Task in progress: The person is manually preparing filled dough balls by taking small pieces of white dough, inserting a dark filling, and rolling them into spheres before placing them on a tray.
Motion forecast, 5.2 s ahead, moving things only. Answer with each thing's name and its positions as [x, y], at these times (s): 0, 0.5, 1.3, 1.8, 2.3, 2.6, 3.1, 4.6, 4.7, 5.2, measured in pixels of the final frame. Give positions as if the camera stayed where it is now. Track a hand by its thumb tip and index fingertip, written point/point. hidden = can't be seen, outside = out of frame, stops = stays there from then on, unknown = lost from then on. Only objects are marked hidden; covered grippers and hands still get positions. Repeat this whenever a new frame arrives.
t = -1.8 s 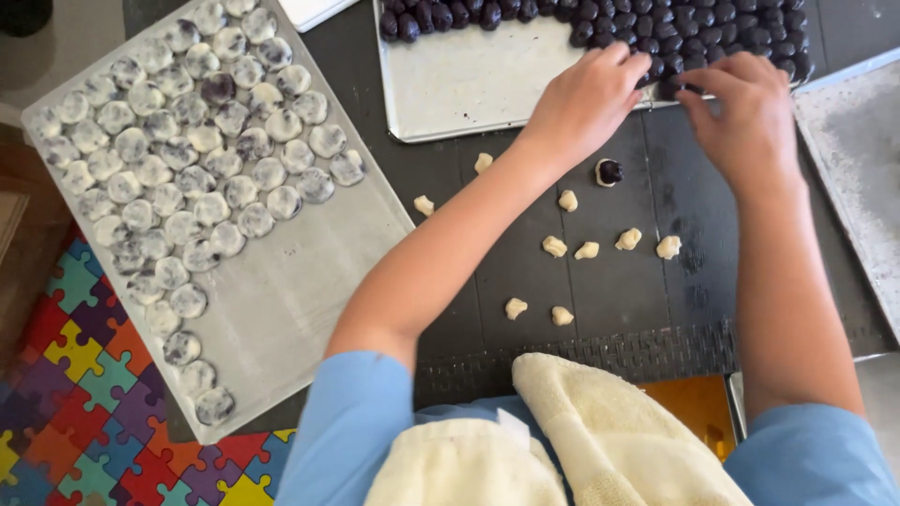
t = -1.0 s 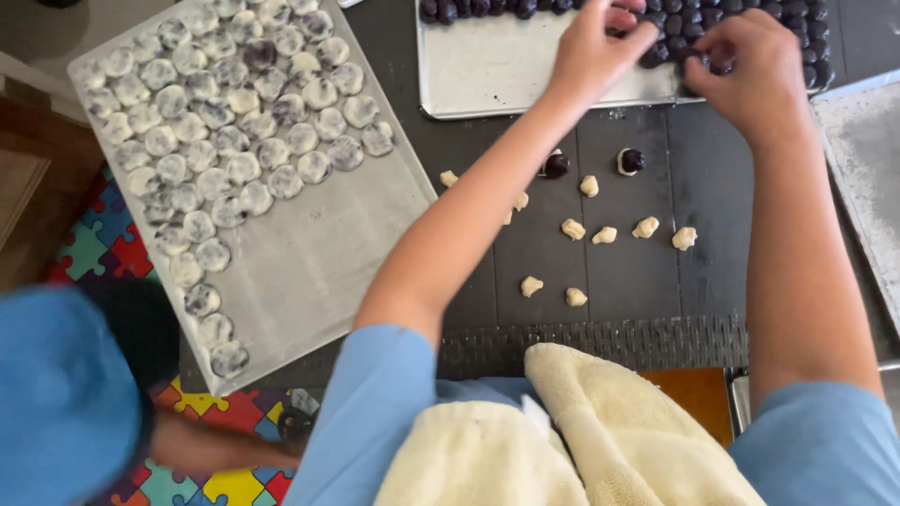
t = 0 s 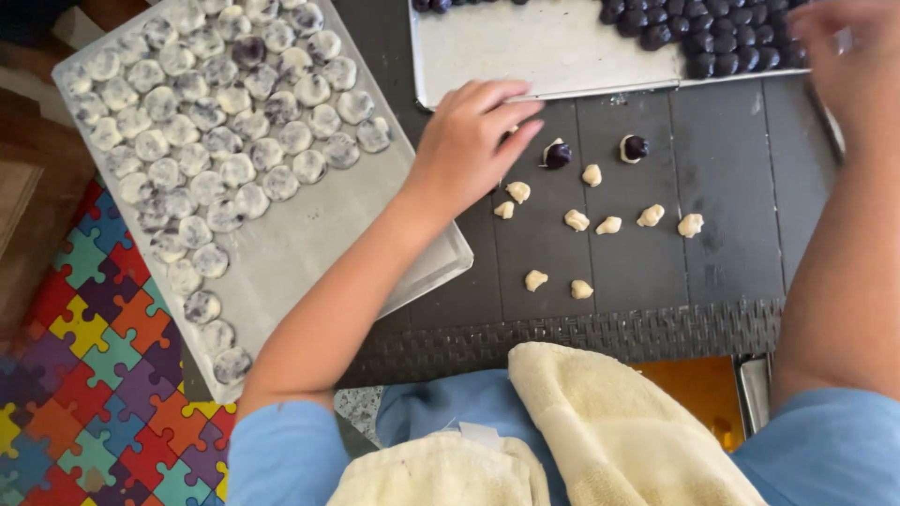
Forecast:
dark purple filling ball: [525, 131] [482, 189] stops
dark purple filling ball: hidden hidden [594, 78] [432, 170] [447, 183] stops
dark purple filling ball: hidden hidden [753, 133] [523, 192] stops
dark purple filling ball: hidden hidden hidden hidden hidden hidden outside [701, 230] stops
left hand: [540, 130]/[543, 114] [698, 73]/[699, 75] [588, 73]/[613, 48] [432, 165]/[434, 145] [468, 153]/[459, 148] [676, 73]/[669, 82] [738, 75]/[764, 75] [627, 123]/[628, 121] [616, 123]/[618, 117] [671, 161]/[675, 101]
right hand: [773, 37]/[775, 31] [727, 87]/[733, 71] [761, 130]/[774, 106] [534, 194]/[533, 183] unknown

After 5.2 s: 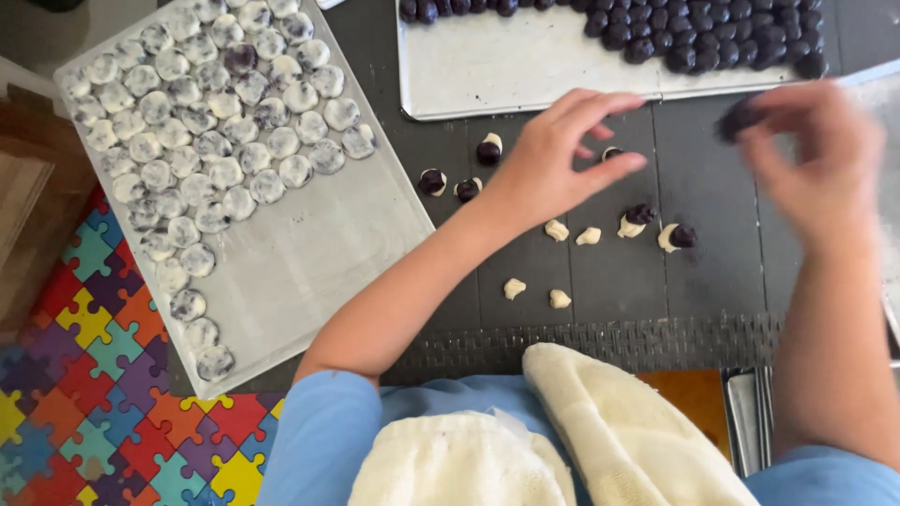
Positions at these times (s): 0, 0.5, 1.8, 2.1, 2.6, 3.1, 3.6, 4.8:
dark purple filling ball: [737, 121] [594, 231] [584, 233] stops
dark purple filling ball: hidden [585, 171] [567, 183] stops
dark purple filling ball: hidden hidden hidden hidden [699, 58] [473, 213] [480, 209] [480, 209]
dark purple filling ball: hidden hidden hidden hidden [605, 19] [419, 146] [510, 279] hidden
left hand: [637, 163]/[642, 105] [581, 177]/[580, 162] [502, 160]/[511, 152] [607, 69]/[610, 72] [630, 19]/[611, 37] [390, 159]/[413, 128] [497, 289]/[490, 293] [515, 288]/[523, 278]
right hand: [751, 129]/[764, 105] [595, 239]/[594, 237] [608, 175]/[606, 180] [675, 83]/[690, 54] [710, 70]/[715, 63] [471, 219]/[477, 218] [678, 172]/[667, 169] [560, 297]/[558, 285]

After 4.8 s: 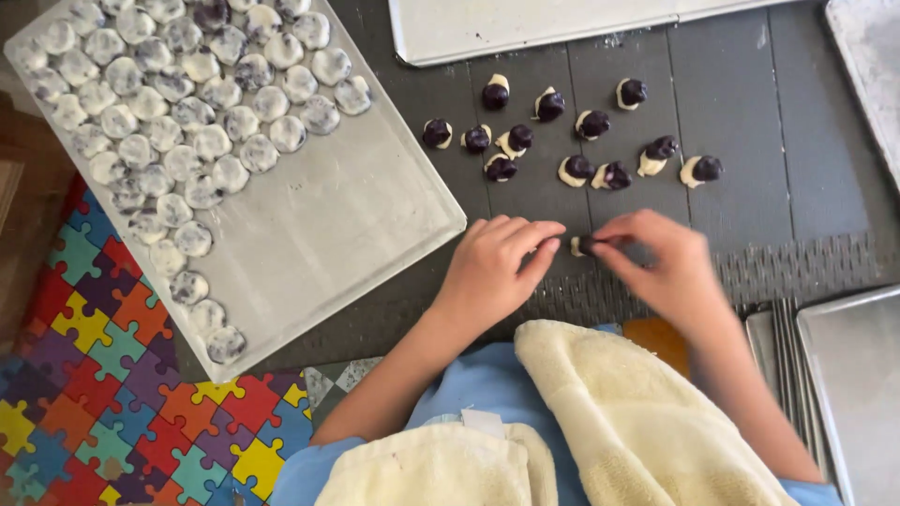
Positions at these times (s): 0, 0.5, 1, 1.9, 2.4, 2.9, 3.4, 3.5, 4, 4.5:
dark purple filling ball: [588, 245] [610, 256] [633, 267] [634, 254] [631, 242] [628, 228] hidden hidden hidden hidden
white dough piece: [575, 246] [582, 268] [634, 253] [633, 248] [629, 242] [628, 234] [629, 237] [627, 236] [632, 235] [637, 234]
left hand: [555, 244]/[561, 233] [571, 293]/[581, 245] [629, 274]/[631, 239] [631, 245]/[634, 244] [626, 224]/[631, 234] [625, 233]/[624, 220] [631, 242]/[633, 207] [626, 240]/[628, 227] [640, 252]/[631, 233] [620, 230]/[615, 235]
right hand: [598, 250]/[596, 238] [588, 296]/[590, 269] [639, 273]/[644, 250] [639, 251]/[633, 240] [644, 251]/[646, 250] [638, 254]/[641, 243] [638, 243]/[636, 232] [634, 240]/[637, 237] [632, 237]/[671, 272] [693, 239]/[674, 248]

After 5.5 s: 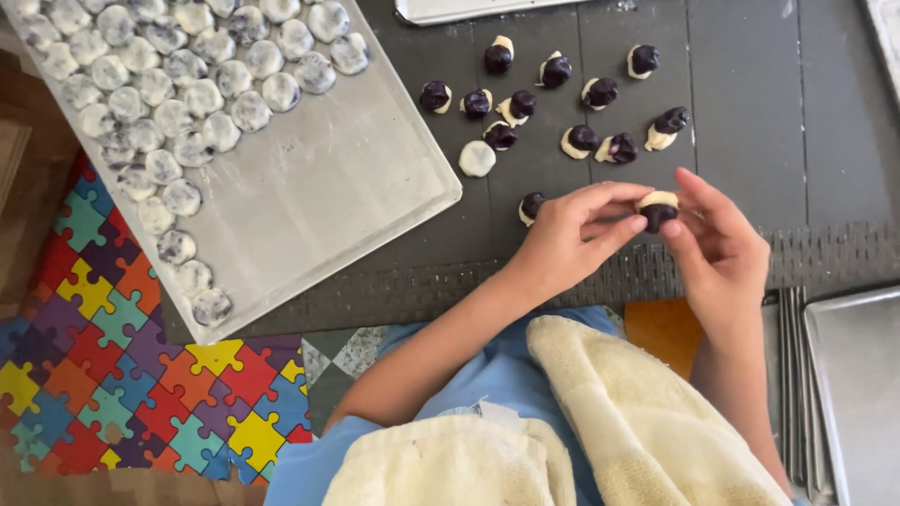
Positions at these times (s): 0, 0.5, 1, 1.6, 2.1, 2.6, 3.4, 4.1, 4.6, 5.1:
dark purple filling ball: [672, 121] [672, 121] [672, 121] [672, 121] [672, 121] [672, 121] [672, 121] [652, 153] [672, 203] [668, 198]
white dough piece: [657, 201] [661, 207] [649, 220] [642, 208] [647, 209] [643, 214] [655, 216] [511, 153] stops
white dough piece: [658, 138] [658, 138] [658, 138] [658, 138] [658, 138] [658, 138] [658, 138] [655, 141] [680, 191] [664, 187]
left hand: [641, 223]/[653, 193] [656, 228]/[655, 206] [646, 214]/[650, 215] [643, 229]/[640, 200] [648, 226]/[655, 191] [641, 208]/[641, 203] [663, 204]/[640, 203] [608, 200]/[602, 177] [653, 207]/[687, 180] [662, 201]/[666, 186]
right hand: [669, 224]/[682, 177] [662, 234]/[672, 193] [658, 210]/[654, 207] [662, 221]/[663, 180] [660, 215]/[663, 194] [649, 210]/[652, 201] [659, 199]/[695, 237] [657, 168]/[675, 151] [671, 213]/[671, 180] [670, 215]/[682, 166]

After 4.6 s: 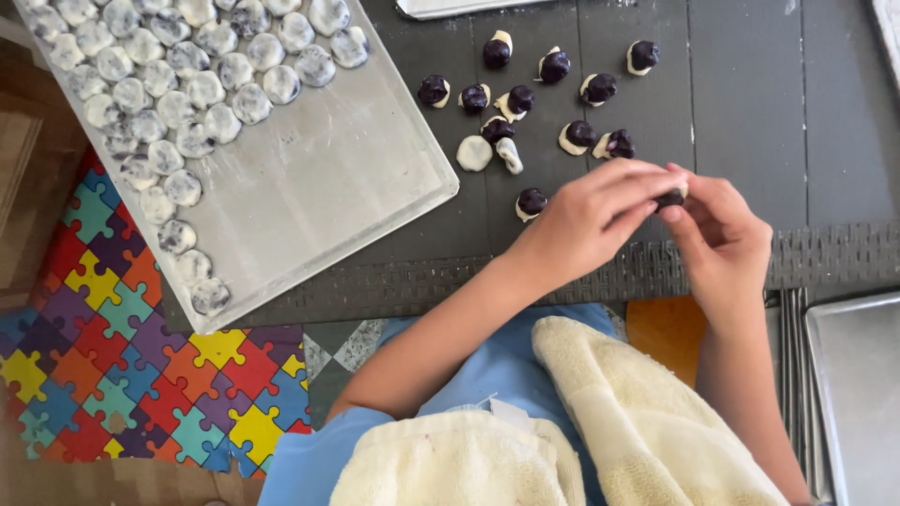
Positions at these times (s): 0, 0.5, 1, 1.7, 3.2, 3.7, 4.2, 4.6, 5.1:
dark purple filling ball: [620, 145] [620, 145] [620, 145] [620, 145] [620, 145] hidden hidden hidden [661, 147]
white dough piece: [678, 188] [663, 185] [651, 183] [647, 191] [649, 185] [647, 199] [708, 70] stops
white dough piece: [602, 146] [602, 146] hidden hidden hidden hidden hidden hidden [654, 139]
left hand: [650, 204]/[684, 176] [660, 198]/[665, 184] [651, 187]/[644, 173] [640, 190]/[652, 178] [630, 104]/[635, 95] [627, 137]/[621, 139] [623, 135]/[621, 130] [596, 159]/[596, 139] [652, 146]/[662, 136]
right hand: [668, 211]/[669, 177] [668, 213]/[681, 164] [657, 213]/[666, 186] [653, 203]/[655, 194] [642, 182]/[702, 220] [648, 199]/[651, 175] [638, 159]/[640, 125] [601, 183]/[605, 152] [654, 159]/[670, 139]

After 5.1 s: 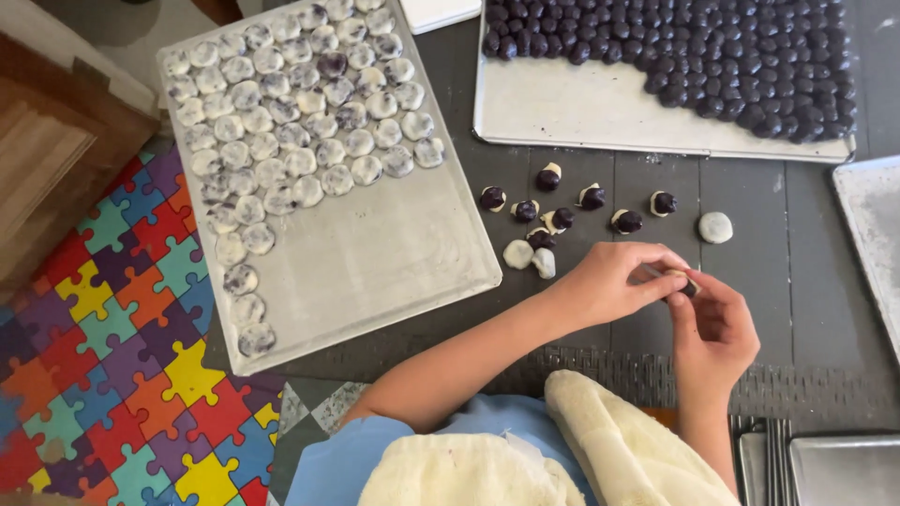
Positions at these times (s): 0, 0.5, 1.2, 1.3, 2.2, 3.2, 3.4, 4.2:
white dough piece: [681, 277] [689, 288] [683, 287] [675, 290] [672, 293] [670, 294] [666, 288] [663, 287]
left hand: [680, 283]/[687, 276] [679, 300]/[699, 288] [681, 295]/[693, 283] [682, 306]/[680, 290] [666, 284]/[666, 277] [669, 286]/[675, 284] [654, 260]/[680, 246] [595, 213]/[609, 209]
right hand: [677, 292]/[692, 278] [679, 303]/[705, 281] [697, 301]/[691, 286] [683, 301]/[681, 295] [670, 316]/[680, 294] [678, 293]/[677, 286] [700, 287]/[698, 272] [650, 287]/[700, 320]

